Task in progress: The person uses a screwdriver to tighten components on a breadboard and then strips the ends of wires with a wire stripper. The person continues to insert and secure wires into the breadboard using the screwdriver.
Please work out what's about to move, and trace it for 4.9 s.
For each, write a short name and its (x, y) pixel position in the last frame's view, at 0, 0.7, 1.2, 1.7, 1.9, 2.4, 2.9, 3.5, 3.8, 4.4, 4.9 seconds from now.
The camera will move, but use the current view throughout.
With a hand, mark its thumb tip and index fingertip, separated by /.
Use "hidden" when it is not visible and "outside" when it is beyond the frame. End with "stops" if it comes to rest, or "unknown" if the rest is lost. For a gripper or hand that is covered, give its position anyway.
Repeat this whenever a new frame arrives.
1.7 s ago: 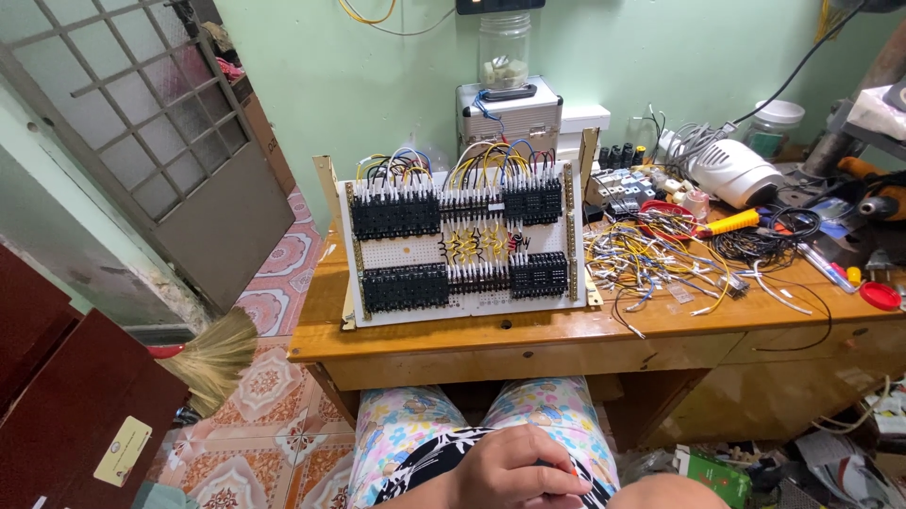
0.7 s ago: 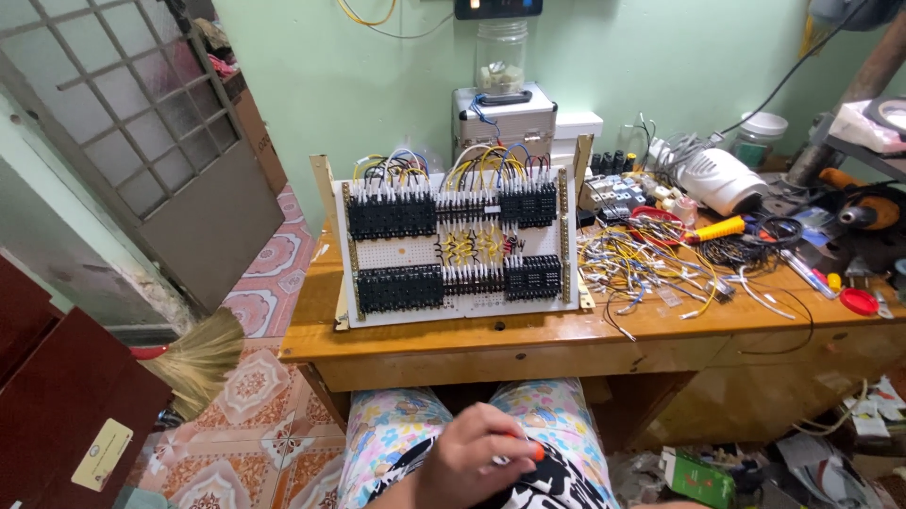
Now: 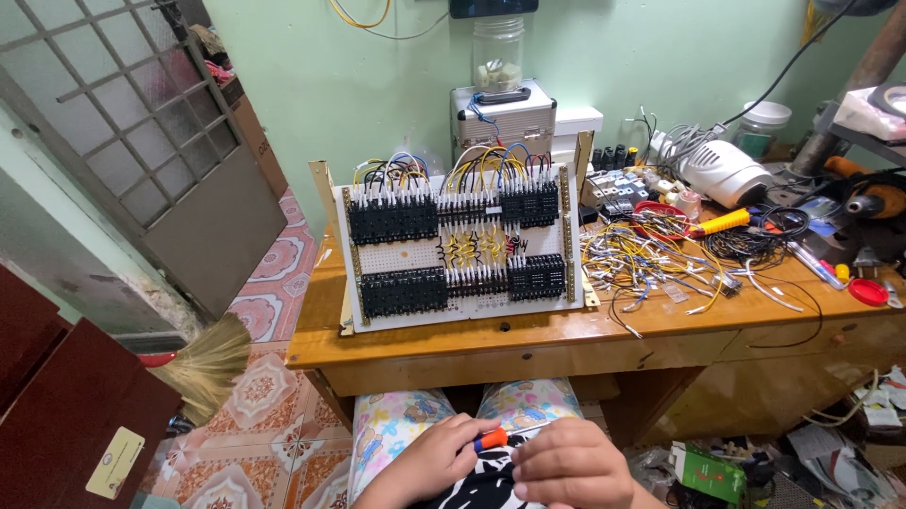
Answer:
orange-handled screwdriver: (495, 438) (462, 427) (461, 425) (444, 407) (452, 390) (483, 394) (481, 401) (479, 410) (478, 414) (476, 428) hidden
short yellow wire with white ends: hidden hidden hidden hidden (485, 359) (477, 406) (488, 435) (493, 434) (495, 440) (499, 452) (502, 448)
left hand: (474, 447)/(499, 422) (463, 427)/(468, 419) (467, 428)/(471, 421) (450, 413)/(455, 401) (459, 402)/(465, 380) (479, 410)/(475, 427) (479, 433)/(477, 461) (499, 441)/(481, 464) (493, 417)/(485, 470) (494, 440)/(487, 483) (516, 478)/(478, 485)
right hand: (539, 499)/(517, 489) (647, 255)/(648, 248) (628, 251)/(626, 254) (571, 286)/(572, 294) (499, 368)/(501, 369) (481, 411)/(485, 415) (493, 432)/(489, 434) (502, 422)/(509, 428) (501, 436)/(509, 439) (502, 458)/(502, 450) (523, 459)/(520, 455)

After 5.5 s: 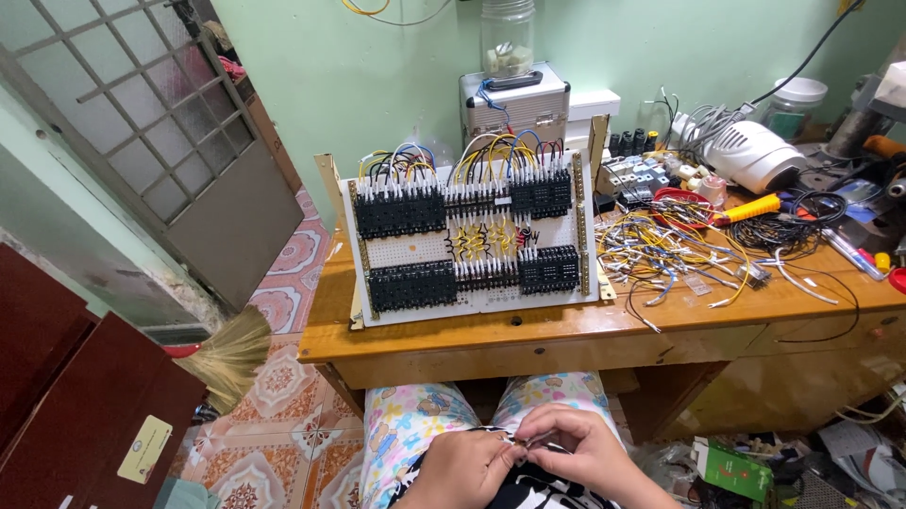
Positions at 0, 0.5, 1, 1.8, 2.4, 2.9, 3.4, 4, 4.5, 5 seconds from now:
orange-handled screwdriver: hidden hidden hidden hidden (495, 455) (503, 444) (497, 427) (488, 403) (489, 414) (486, 411)
short yellow wire with white ends: (518, 443) (508, 442) (504, 436) (515, 437) (514, 448) (515, 439) (551, 394) (528, 400) (535, 398) (540, 403)
left hand: (520, 449)/(499, 467) (515, 448)/(511, 477) (513, 439)/(487, 470) (511, 437)/(509, 432) (506, 453)/(512, 446) (511, 447)/(515, 435) (504, 421)/(510, 405) (524, 392)/(527, 397) (531, 410)/(528, 401) (526, 404)/(526, 399)
right hand: (527, 452)/(522, 440) (520, 454)/(521, 448) (516, 453)/(524, 447) (522, 456)/(527, 453) (525, 457)/(525, 455) (522, 442)/(529, 441) (559, 393)/(558, 382) (538, 398)/(530, 378) (537, 411)/(540, 400) (541, 415)/(545, 409)

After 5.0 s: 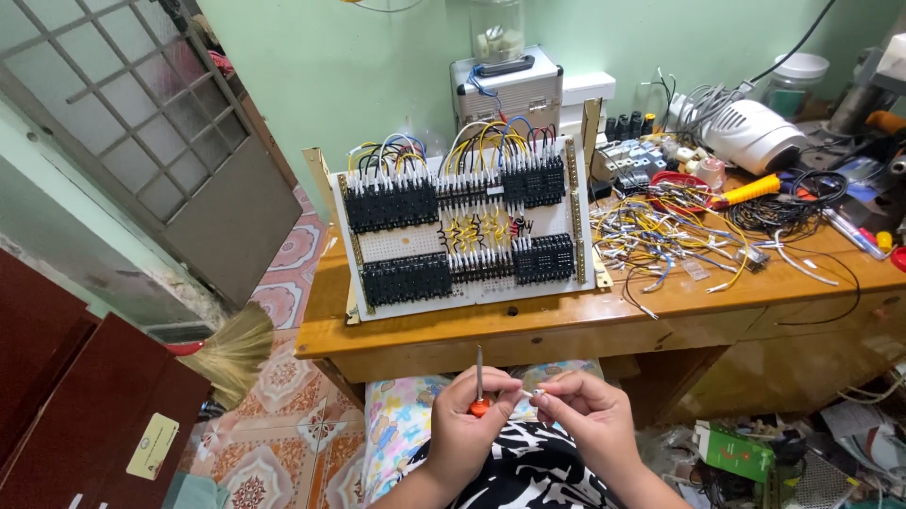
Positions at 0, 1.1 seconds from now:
left hand: (520, 394)/(521, 388) (522, 409)/(505, 423)
right hand: (537, 404)/(541, 398) (520, 395)/(525, 399)

